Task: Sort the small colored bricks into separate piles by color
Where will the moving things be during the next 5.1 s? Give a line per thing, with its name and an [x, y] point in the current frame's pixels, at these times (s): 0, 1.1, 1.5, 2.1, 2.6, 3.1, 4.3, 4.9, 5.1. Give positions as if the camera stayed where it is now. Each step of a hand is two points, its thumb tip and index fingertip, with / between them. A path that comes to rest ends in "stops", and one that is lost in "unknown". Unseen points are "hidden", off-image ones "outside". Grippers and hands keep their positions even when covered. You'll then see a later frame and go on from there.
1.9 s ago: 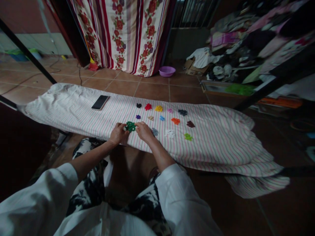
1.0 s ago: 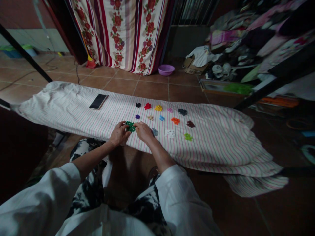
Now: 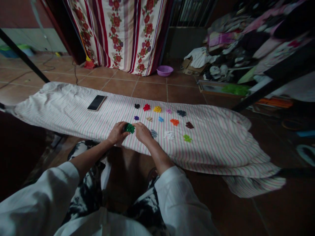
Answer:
left hand: [128, 133]/[127, 124] [136, 131]/[135, 125] [136, 130]/[136, 127] [137, 130]/[136, 128] [136, 130]/[137, 128] [135, 129]/[136, 128] [133, 125]/[136, 123] [130, 123]/[132, 119] [129, 121]/[129, 117]
right hand: [137, 129]/[131, 125] [143, 123]/[138, 119] [155, 120]/[150, 117] [156, 131]/[153, 129] [146, 126]/[143, 125] [135, 123]/[132, 124] [144, 116]/[140, 116] stops

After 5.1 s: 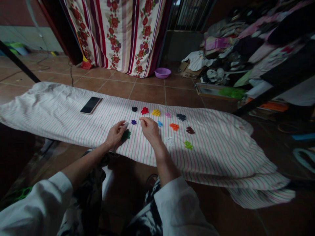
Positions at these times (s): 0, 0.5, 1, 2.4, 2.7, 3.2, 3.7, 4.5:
left hand: [125, 126]/[126, 122] [134, 124]/[136, 120] [137, 124]/[138, 122] [132, 117]/[134, 118] [140, 118]/[141, 118] [154, 125]/[151, 123] [150, 124]/[148, 125] [148, 123]/[149, 123]
right hand: [143, 121]/[138, 120] [148, 121]/[144, 120] [148, 121]/[144, 120] [153, 118]/[148, 117] [158, 116]/[154, 115] [162, 118]/[158, 117] [163, 118]/[158, 117] [174, 118]/[169, 116]

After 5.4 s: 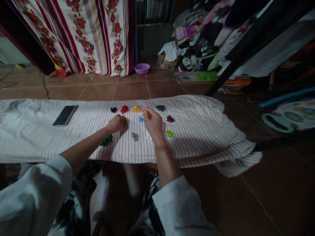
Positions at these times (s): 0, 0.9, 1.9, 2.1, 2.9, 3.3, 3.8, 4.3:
left hand: [121, 122]/[126, 121] [135, 119]/[139, 116] [138, 122]/[144, 117] [137, 121]/[143, 117] [135, 119]/[141, 115] [135, 118]/[140, 116] [136, 118]/[142, 117] [139, 119]/[147, 119]
right hand: [145, 112]/[141, 111] [149, 110]/[144, 109] [154, 109]/[149, 109] [156, 109]/[151, 108] [156, 109]/[152, 108] [157, 108]/[152, 108] [158, 108]/[153, 108] [163, 108]/[159, 107]

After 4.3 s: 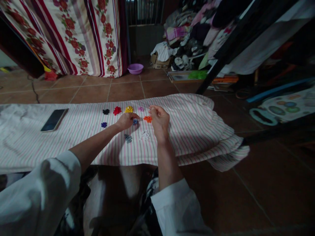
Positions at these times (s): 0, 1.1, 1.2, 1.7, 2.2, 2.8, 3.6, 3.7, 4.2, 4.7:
left hand: [131, 120]/[139, 119] [148, 120]/[152, 120] [147, 118]/[152, 118] [133, 146]/[142, 144] [76, 198]/[90, 189] [6, 215]/[35, 195] [37, 192]/[52, 181] [38, 192]/[52, 180] [40, 190]/[54, 180] [41, 190]/[54, 181]
right hand: [153, 108]/[149, 107] [160, 107]/[156, 107] [160, 107]/[156, 107] [159, 110]/[155, 109] [142, 139]/[138, 134] [124, 151]/[122, 142] [122, 144]/[124, 134] [121, 144]/[125, 134] [119, 143]/[121, 135] [116, 143]/[120, 136]

